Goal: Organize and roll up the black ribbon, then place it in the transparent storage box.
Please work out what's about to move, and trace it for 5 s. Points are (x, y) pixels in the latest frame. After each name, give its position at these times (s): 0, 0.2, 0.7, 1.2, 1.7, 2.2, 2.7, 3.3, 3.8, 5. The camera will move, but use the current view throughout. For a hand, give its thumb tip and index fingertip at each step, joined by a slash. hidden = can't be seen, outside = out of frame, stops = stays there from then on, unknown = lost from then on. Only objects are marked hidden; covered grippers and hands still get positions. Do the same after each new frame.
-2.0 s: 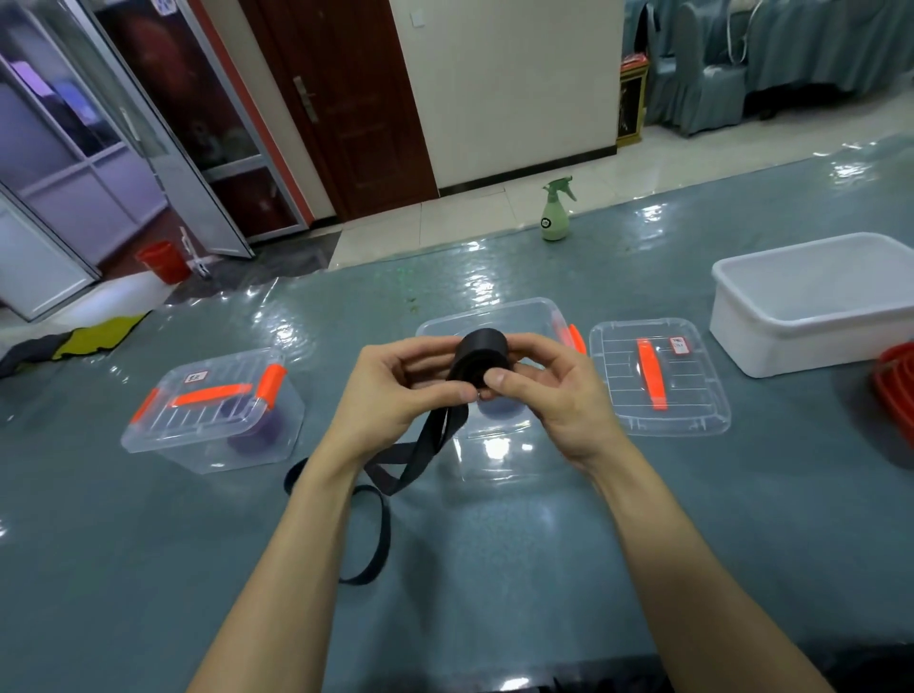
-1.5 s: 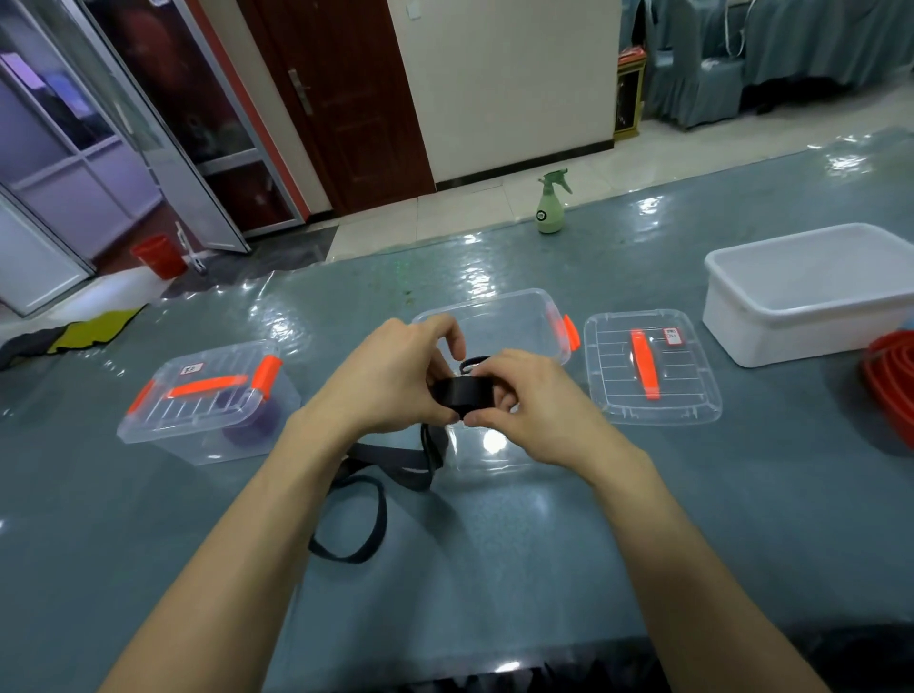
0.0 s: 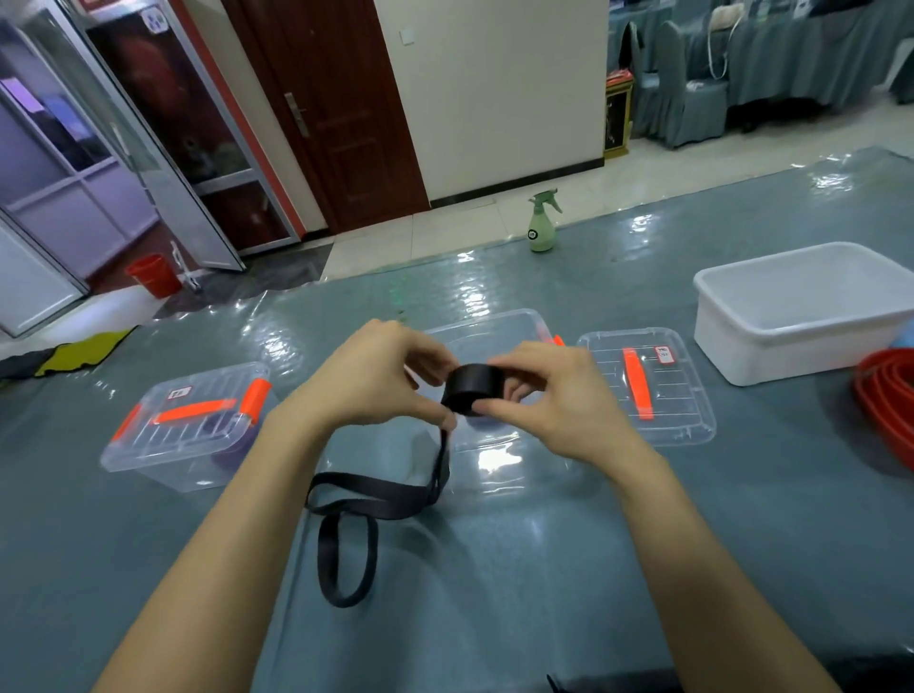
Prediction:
black ribbon: (473, 387) (488, 344) (466, 357) (450, 403) (481, 347) (461, 402) (490, 341) (471, 399) (484, 348) (476, 362)
left hand: (453, 425)/(453, 387) (454, 387)/(454, 333) (464, 380)/(460, 345) (450, 424)/(448, 392) (476, 377)/(469, 334) (456, 417)/(453, 382) (483, 380)/(479, 341) (464, 420)/(456, 386) (476, 381)/(468, 349) (465, 388)/(451, 345)
right hand: (475, 405)/(477, 376) (501, 367)/(504, 327) (474, 385)/(475, 346) (449, 428)/(453, 397) (482, 374)/(478, 342) (460, 427)/(462, 395) (492, 373)/(492, 341) (471, 421)/(476, 393) (496, 371)/(496, 354) (491, 385)/(491, 357)

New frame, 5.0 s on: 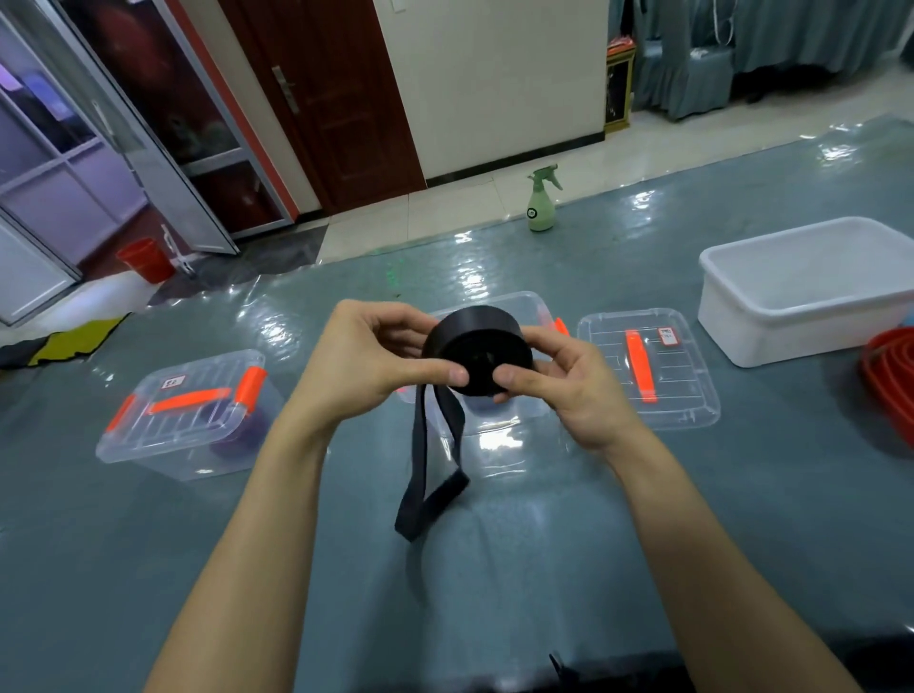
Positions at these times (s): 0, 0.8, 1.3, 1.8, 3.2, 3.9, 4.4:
black ribbon: (476, 350) (461, 377) (471, 383) (481, 370) (490, 357) (483, 403) (491, 376)
left hand: (465, 378)/(450, 332) (440, 399)/(442, 352) (454, 411)/(455, 371) (460, 406)/(466, 361) (484, 401)/(482, 357) (468, 430)/(459, 389) (474, 404)/(470, 368)
right hand: (492, 373)/(492, 343) (469, 402)/(478, 374) (476, 420)/(484, 350) (492, 386)/(496, 356) (500, 380)/(496, 356) (481, 430)/(491, 407) (493, 402)/(490, 372)

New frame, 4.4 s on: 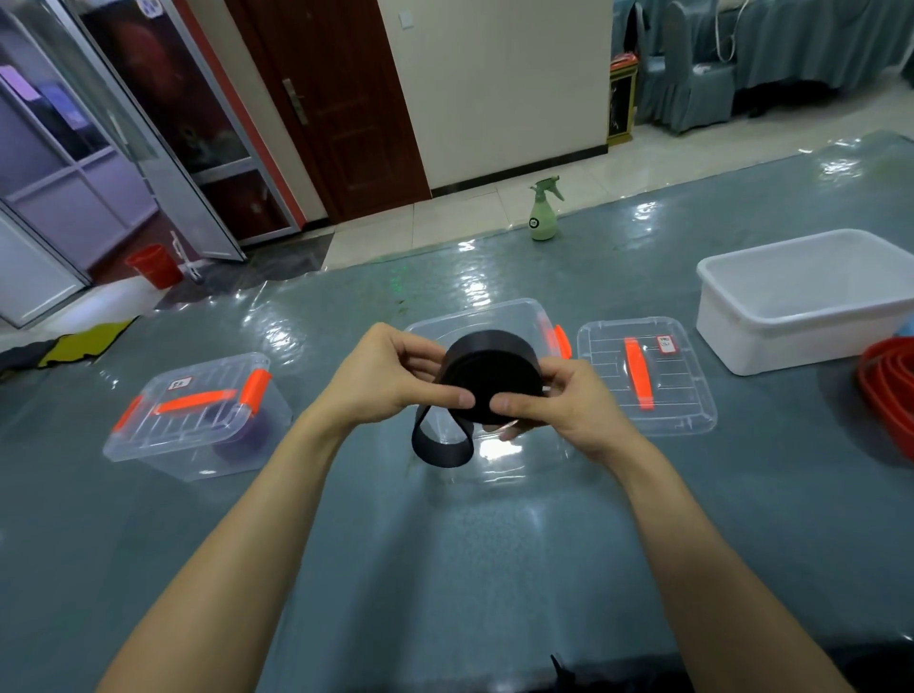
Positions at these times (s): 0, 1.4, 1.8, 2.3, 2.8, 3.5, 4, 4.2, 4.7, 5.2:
black ribbon: (488, 377) (459, 416) (469, 386) (494, 367) (472, 374) (480, 376) (482, 391) (483, 388) stops
left hand: (471, 404)/(469, 369) (458, 439)/(443, 402) (445, 343)/(440, 327) (472, 367)/(459, 325) (453, 370)/(438, 348) (460, 372)/(466, 359) (473, 382)/(468, 377) (472, 381)/(457, 385) (459, 383)/(459, 389) (489, 338)/(488, 351)
right hand: (490, 401)/(488, 373) (455, 443)/(463, 418) (475, 401)/(478, 380) (503, 371)/(500, 368) (456, 423)/(489, 347) (468, 389)/(495, 356) (473, 409)/(500, 370) (474, 385)/(501, 358) (643, 378)/(663, 382) (647, 363)/(668, 377)

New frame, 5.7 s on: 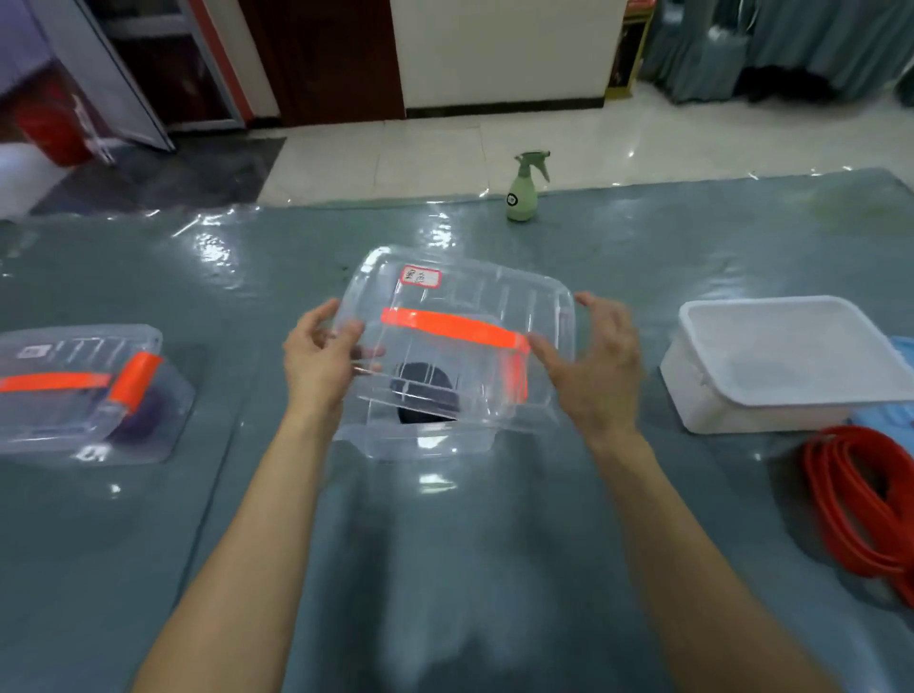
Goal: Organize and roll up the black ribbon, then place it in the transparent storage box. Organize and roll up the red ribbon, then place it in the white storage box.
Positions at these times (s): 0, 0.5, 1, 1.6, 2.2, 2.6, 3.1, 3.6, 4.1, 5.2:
clear lid with orange handle: (454, 336) (419, 369) (418, 374) (418, 372) (449, 378) stops
red ribbon: (864, 500) (864, 500) (864, 500) (864, 500) (864, 500) (847, 501) (853, 506) (745, 466) (679, 522) (817, 231)
left hand: (357, 327)/(339, 307) (340, 388)/(335, 367) (342, 395)/(320, 375) (335, 390)/(330, 373) (742, 550)/(717, 483) (766, 587)/(724, 510) (880, 595)/(831, 509) (669, 512)/(668, 517) (726, 558)/(695, 485) outside/(903, 237)
right hand: (532, 338)/(566, 317) (505, 364)/(506, 374) (500, 378)/(520, 359) (502, 380)/(507, 340) (816, 543)/(818, 532) (878, 565)/outside (889, 563)/(901, 558) outside/(866, 509) (837, 585)/(843, 551) outside

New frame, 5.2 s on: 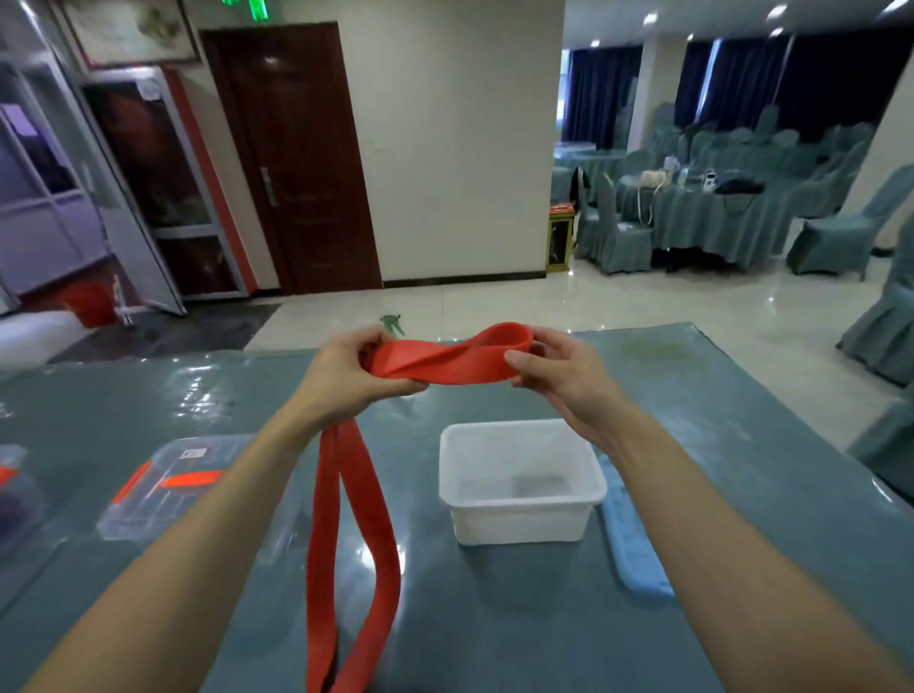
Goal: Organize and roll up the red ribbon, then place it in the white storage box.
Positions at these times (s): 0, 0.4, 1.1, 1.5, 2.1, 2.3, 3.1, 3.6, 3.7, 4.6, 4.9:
red ribbon: (414, 367) (379, 300) (426, 352) (431, 382) (437, 592) (439, 571) (474, 504) (518, 474) (523, 466) (507, 437) (514, 434)
left hand: (426, 389)/(398, 369) (379, 280)/(388, 275) (453, 324)/(448, 320) (423, 395)/(432, 382) (471, 596)/(462, 550) (467, 576)/(460, 536) (521, 519)/(518, 475) (578, 498)/(565, 454) (573, 488)/(564, 449) (535, 457)/(539, 420) (538, 468)/(537, 416)
right hand: (507, 360)/(505, 338) (465, 244)/(477, 201) (462, 220)/(470, 205) (489, 389)/(493, 418) (505, 526)/(504, 554) (497, 506)/(500, 522) (549, 485)/(544, 471) (605, 457)/(583, 445) (605, 461)/(585, 448) (563, 460)/(560, 435) (561, 460)/(551, 426)

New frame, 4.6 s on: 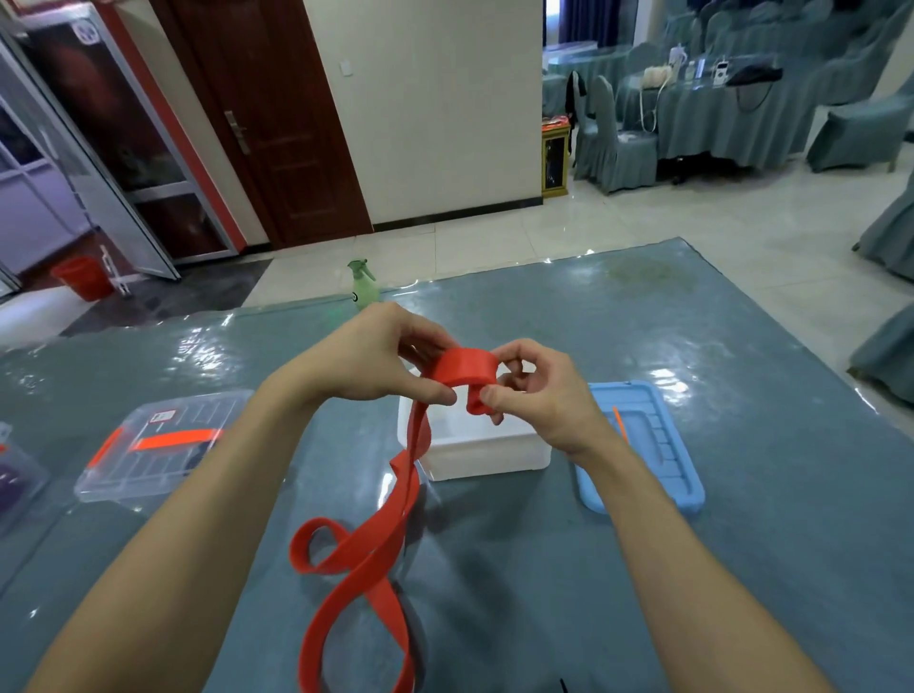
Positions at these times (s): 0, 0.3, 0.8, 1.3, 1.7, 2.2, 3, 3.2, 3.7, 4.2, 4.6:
red ribbon: (454, 374) (454, 372) (406, 400) (356, 389) (367, 416) (420, 356) (481, 379) (492, 366) (483, 394) (479, 391) (501, 354)
left hand: (452, 395)/(460, 356) (453, 406)/(456, 352) (407, 421)/(416, 378) (352, 429)/(356, 360) (371, 452)/(370, 396) (417, 401)/(414, 339) (460, 426)/(456, 367) (485, 403)/(482, 356) (475, 418)/(477, 380) (479, 409)/(479, 371) (496, 381)/(491, 332)
right hand: (480, 395)/(487, 370) (475, 396)/(472, 361) (420, 424)/(429, 367) (357, 421)/(375, 375) (369, 448)/(392, 383) (432, 373)/(442, 333) (487, 405)/(494, 362) (501, 382)/(499, 348) (479, 426)/(480, 367) (477, 418)/(483, 383) (501, 383)/(503, 347)

